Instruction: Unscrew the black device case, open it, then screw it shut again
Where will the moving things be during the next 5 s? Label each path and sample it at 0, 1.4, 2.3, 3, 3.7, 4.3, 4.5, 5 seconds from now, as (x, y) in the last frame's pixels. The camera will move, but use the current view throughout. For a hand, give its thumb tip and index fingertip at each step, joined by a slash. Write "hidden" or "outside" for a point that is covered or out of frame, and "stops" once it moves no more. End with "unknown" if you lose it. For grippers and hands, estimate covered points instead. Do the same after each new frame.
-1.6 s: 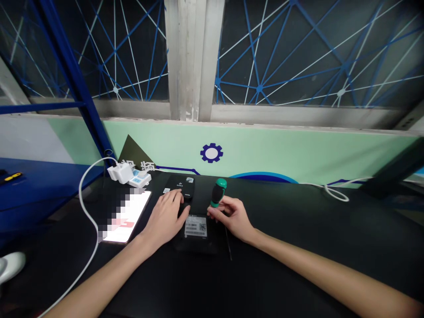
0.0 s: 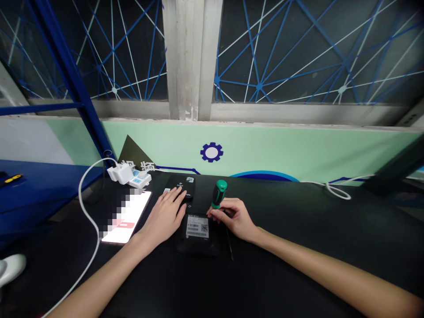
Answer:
green and black screwdriver with shiny shaft: (217, 199) (216, 197) (216, 196) (215, 196) (215, 196) (216, 193) (221, 189) (234, 190)
right hand: (210, 211)/(209, 218) (210, 210)/(213, 215) (209, 210)/(216, 213) (211, 209)/(211, 214) (209, 211)/(213, 212) (213, 206)/(208, 209) (216, 203)/(211, 205) (221, 196)/(218, 201)

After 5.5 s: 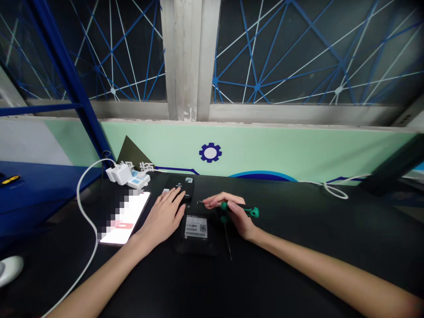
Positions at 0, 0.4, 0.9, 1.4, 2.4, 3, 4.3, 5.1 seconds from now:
green and black screwdriver with shiny shaft: (237, 209) (235, 208) (219, 212) (226, 212) (236, 201) (229, 214) (228, 211) (230, 210)
green and black screwdriver with dark shaft: (224, 219) (224, 219) (224, 219) (224, 219) (224, 219) (224, 219) (221, 210) (233, 219)
left hand: (184, 205)/(186, 193) (184, 205)/(186, 193) (185, 202)/(187, 193) (185, 202)/(186, 193) (188, 207)/(186, 195) (188, 207)/(186, 195) (183, 218)/(173, 219) (182, 217)/(172, 224)
right hand: (228, 200)/(213, 207) (222, 198)/(218, 206) (207, 212)/(203, 212) (213, 208)/(209, 213) (224, 180)/(230, 185) (221, 196)/(223, 199) (219, 218)/(212, 201) (224, 195)/(233, 205)

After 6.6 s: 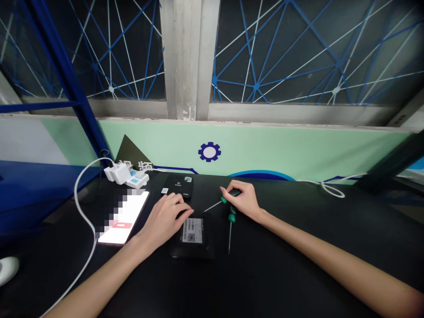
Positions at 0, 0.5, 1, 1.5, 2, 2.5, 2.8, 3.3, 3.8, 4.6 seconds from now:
green and black screwdriver with shiny shaft: (225, 199) (228, 196) (228, 194) (214, 187) (209, 183) (210, 182) (211, 182) (213, 184) stops
black device case shell: (193, 254) (202, 254) (201, 255) stops
left hand: (191, 209)/(192, 212) (197, 222)/(193, 212) (192, 222)/(194, 212) stops
right hand: (221, 188)/(230, 197) (224, 187)/(232, 193) (229, 186)/(233, 190) (210, 178)/(219, 178) (202, 175)/(208, 179) (206, 157)/(205, 169) (207, 159)/(213, 170) (212, 163)/(217, 171) (210, 170)/(214, 175) (208, 165)/(212, 173)

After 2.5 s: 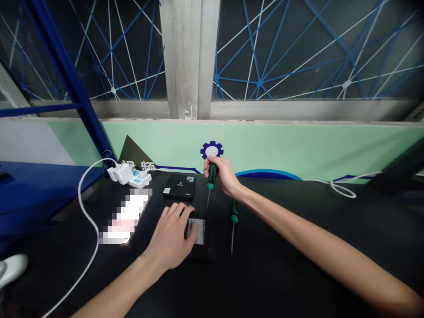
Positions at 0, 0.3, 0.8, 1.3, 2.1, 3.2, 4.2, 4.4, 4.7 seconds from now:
green and black screwdriver with shiny shaft: (211, 182) (212, 182) (215, 183) (214, 188) (213, 186) (220, 210) (223, 242) stops
black device case shell: (202, 255) (201, 255) (201, 257) (201, 260) (200, 258) (193, 256) stops
left hand: (193, 222)/(196, 213) (191, 221)/(196, 212) (191, 221)/(197, 211) (192, 222)/(199, 211) (192, 221)/(198, 213) (184, 226)/(185, 210) (168, 219)/(178, 208) stops
right hand: (208, 156)/(206, 169) (209, 158)/(215, 169) (214, 163)/(219, 170) (212, 169)/(216, 174) (210, 164)/(214, 172) (210, 187)/(213, 194) (206, 208)/(208, 200) (206, 259)/(195, 213) (204, 270)/(193, 217)

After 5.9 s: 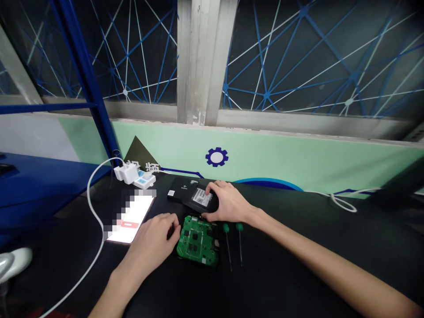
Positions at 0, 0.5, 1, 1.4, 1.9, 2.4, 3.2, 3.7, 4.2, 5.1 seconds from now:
black case cover with white label: (201, 198) (192, 191) stops
green circuit board: (197, 240) (197, 240) (197, 241) (198, 240) (199, 239) (204, 235) (219, 222) (208, 235) (206, 234) (200, 242)
black device case shell: (199, 261) (199, 261) (199, 261) (199, 261) (199, 261) (191, 245) (197, 241) (192, 240) (190, 241) (199, 263)
left hand: (176, 225)/(175, 235) (173, 229)/(174, 237) (173, 230)/(173, 237) (175, 231)/(173, 239) (176, 229)/(174, 238) (176, 229)/(175, 238) (177, 229)/(180, 228) (179, 228)/(187, 214) stops
right hand: (205, 217)/(208, 195) (193, 205)/(200, 189) (215, 229)/(215, 228) (216, 229)/(214, 230) (217, 232)/(217, 232) (214, 229)/(214, 229) (219, 218)/(221, 222) (217, 228)/(218, 230) (216, 228)/(218, 231) (216, 231)/(216, 235)

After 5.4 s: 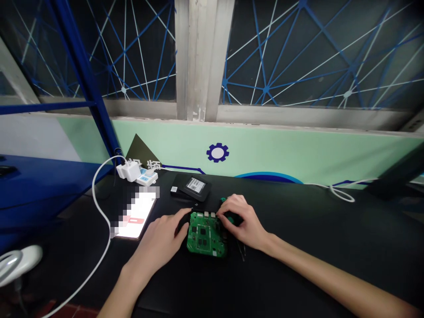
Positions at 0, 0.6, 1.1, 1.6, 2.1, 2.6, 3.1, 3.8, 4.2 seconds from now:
black case cover with white label: (195, 187) (195, 187) (206, 195) (210, 228) (208, 230) (207, 231) (206, 231) (205, 233) (203, 238)
left hand: (186, 223)/(191, 210) (185, 221)/(192, 210) (184, 221)/(191, 211) (182, 222)/(189, 211) (182, 220)/(189, 210) (184, 221)/(188, 209) (191, 225)/(190, 208) (193, 231)/(190, 208) (191, 234)/(192, 210)
right hand: (221, 214)/(220, 218) (196, 200)/(199, 178) (213, 211)/(215, 192) (225, 253)/(221, 222) (226, 258)/(221, 227) (223, 262)/(220, 228) (221, 262)/(214, 226) (220, 265)/(214, 228) (233, 225)/(223, 193)

